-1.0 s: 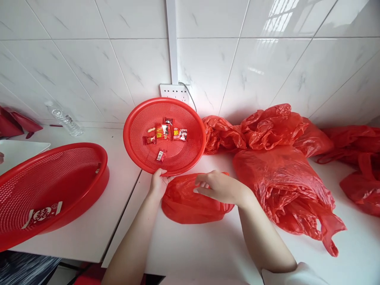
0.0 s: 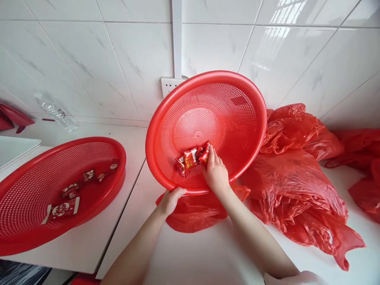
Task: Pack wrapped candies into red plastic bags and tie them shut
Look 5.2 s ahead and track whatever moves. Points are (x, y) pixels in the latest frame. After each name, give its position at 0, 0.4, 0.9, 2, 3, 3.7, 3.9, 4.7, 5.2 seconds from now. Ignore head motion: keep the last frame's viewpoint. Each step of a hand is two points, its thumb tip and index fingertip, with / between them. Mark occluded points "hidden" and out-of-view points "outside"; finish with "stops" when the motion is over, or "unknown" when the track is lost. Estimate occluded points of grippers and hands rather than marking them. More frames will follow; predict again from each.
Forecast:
red plastic colander basket: (205, 133) (174, 126) (172, 126) (178, 128) (179, 127) (182, 130) (192, 129) (179, 126) (175, 127)
red and yellow snack packet: (204, 154) (214, 164) (208, 191) (209, 193) (209, 193) (209, 193) (209, 193) (209, 193) hidden
small dark wrapped candy: hidden (192, 156) (191, 156) (201, 205) stops
small red and white wrapped candy: hidden (167, 162) (166, 162) (170, 162) (203, 166) (202, 191) stops
red and orange snack packet: (190, 159) (180, 154) (178, 153) (184, 159) (186, 160) (188, 162) (193, 164) (207, 157) (213, 197)
left hand: (183, 188)/(184, 185) (174, 179)/(178, 171) (174, 178)/(179, 171) (178, 180)/(182, 171) (176, 179)/(181, 170) (181, 181)/(184, 170) (187, 184)/(190, 175) (179, 180)/(181, 167) (177, 178)/(180, 169)
right hand: (204, 164)/(211, 146) (213, 174)/(204, 166) (205, 186)/(198, 181) (199, 176)/(195, 174) (206, 162)/(199, 160) (203, 171)/(200, 172) (191, 172)/(194, 156) (210, 156)/(204, 155) (210, 186)/(201, 186)

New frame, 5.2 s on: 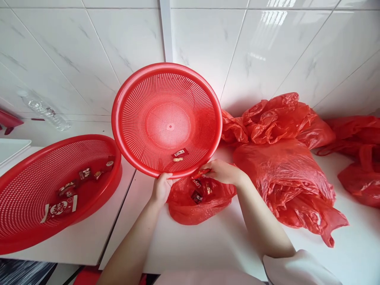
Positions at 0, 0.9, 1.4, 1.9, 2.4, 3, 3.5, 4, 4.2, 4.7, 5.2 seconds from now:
red plastic colander basket: (167, 121) (174, 123) (181, 127) (170, 121) (150, 118) (226, 61) (236, 60) (33, 249) (33, 244) (39, 176) (39, 176)
red plastic colander basket: (59, 192) (59, 192) (59, 192) (59, 192) (59, 192) (40, 199) (152, 141) (178, 139) stops
small beige wrapped candy: (178, 160) (193, 164) (197, 197) stops
red candy with white label: (180, 153) (187, 157) (187, 157) (194, 165) (193, 191) stops
left hand: (172, 172)/(175, 163) (175, 175)/(180, 168) (177, 176)/(180, 172) (170, 173)/(174, 167) (161, 170)/(162, 167) (122, 174)/(116, 171) (151, 169)/(160, 160) (167, 167)/(156, 151) (164, 167)/(143, 151) unknown
right hand: (205, 179)/(196, 179) (195, 169)/(191, 168) (193, 165)/(189, 160) (196, 169)/(193, 172) (202, 163)/(195, 149) (246, 142)/(252, 133) (251, 143)/(257, 133) (130, 236)/(128, 220) (108, 231)/(108, 212) (114, 215)/(105, 199) (232, 170)/(225, 162)

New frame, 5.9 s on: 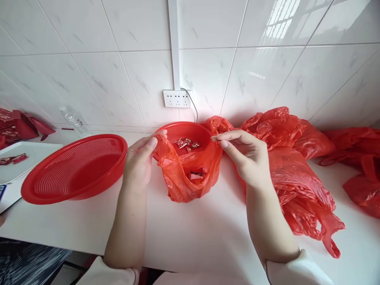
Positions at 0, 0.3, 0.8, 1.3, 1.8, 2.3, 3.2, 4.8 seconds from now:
red plastic bag: (189, 173) hidden (177, 167) (173, 159) (181, 164) (179, 159) (190, 166) outside
left hand: (154, 138)/(159, 138) (170, 153)/(168, 130) (194, 164)/(204, 162) (187, 156)/(190, 157) (181, 163)/(192, 164) (182, 161)/(190, 154) (166, 167)/(157, 181) (169, 161)/(168, 157)
right hand: (223, 142)/(219, 139) (215, 156)/(210, 150) (198, 164)/(191, 154) (200, 175)/(194, 177) (193, 162)/(185, 154) (203, 158)/(195, 155) (246, 162)/(241, 169) (378, 179)/outside

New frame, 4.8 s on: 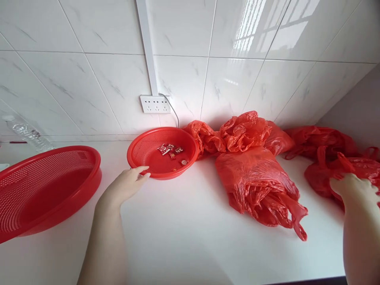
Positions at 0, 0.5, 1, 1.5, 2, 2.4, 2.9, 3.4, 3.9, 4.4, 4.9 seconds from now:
red plastic bag: (358, 170) (328, 178) (328, 178) (328, 178) (328, 178) (328, 178) (328, 178) (328, 178) hidden hidden hidden
red plastic bag: (243, 131) (245, 130) (250, 117) (191, 157) (201, 172) (197, 176) (185, 186) (183, 197) (182, 204) (177, 208) (178, 203)
left hand: (149, 174)/(149, 168) (145, 178)/(144, 174) (146, 178)/(147, 170) (200, 201)/(211, 188) (185, 180)/(174, 200) (176, 186)/(170, 185) (189, 185)/(194, 191) unknown
right hand: (327, 169)/(330, 165) (236, 144)/(241, 136) (279, 121)/(271, 118) (212, 168)/(199, 145) (235, 147)/(235, 160) (229, 158)/(222, 161) (206, 182)/(189, 176) (218, 189)/(204, 183) (201, 205)/(190, 191) (187, 209)/(176, 207) (192, 219)/(178, 190)

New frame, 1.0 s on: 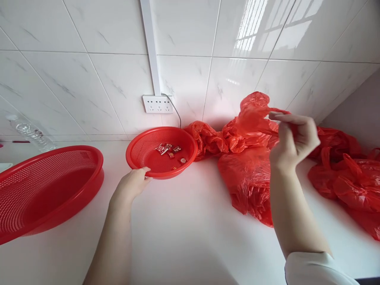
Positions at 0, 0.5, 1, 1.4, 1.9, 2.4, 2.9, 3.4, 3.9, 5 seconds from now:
red plastic colander basket: (162, 152) (163, 153) (163, 153) (163, 153) (163, 153) (163, 153) (163, 153) (163, 153) (163, 153) (156, 147)
red plastic bag: (256, 117) (198, 158) (206, 173) (202, 177) (190, 187) (187, 197) (185, 205) (180, 209) (181, 204) (178, 213)
left hand: (149, 178)/(150, 170) (205, 202)/(216, 190) (189, 180)/(178, 201) (179, 186)/(174, 186) (193, 185)/(198, 191) unknown
right hand: (287, 122)/(278, 119) (218, 169)/(205, 146) (240, 147)/(240, 161) (233, 159)/(227, 162) (211, 183)/(194, 177) (224, 191)/(210, 185) (204, 205)/(193, 191) (191, 210)/(179, 207) (195, 219)/(180, 191) (189, 178)/(184, 176)

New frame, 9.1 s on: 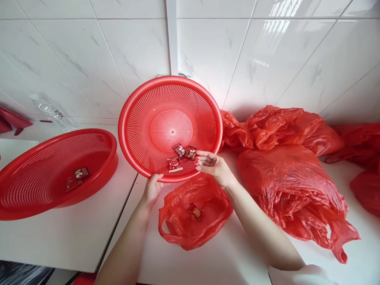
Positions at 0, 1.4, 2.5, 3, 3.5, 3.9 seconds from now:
red plastic colander basket: (170, 129) hidden (191, 138) (183, 133) (175, 128) (179, 128)
small red and silver wrapped candy: (197, 162) (206, 170) (202, 199) (202, 199) (202, 199) hidden
red and white candy packet: (191, 153) hidden (198, 163) (194, 165) (203, 158) (200, 197)
right hand: (197, 170)/(197, 154) (208, 175)/(202, 169) (201, 169)/(201, 160) (199, 166)/(196, 166) (213, 158)/(206, 158) (205, 169)/(204, 170)

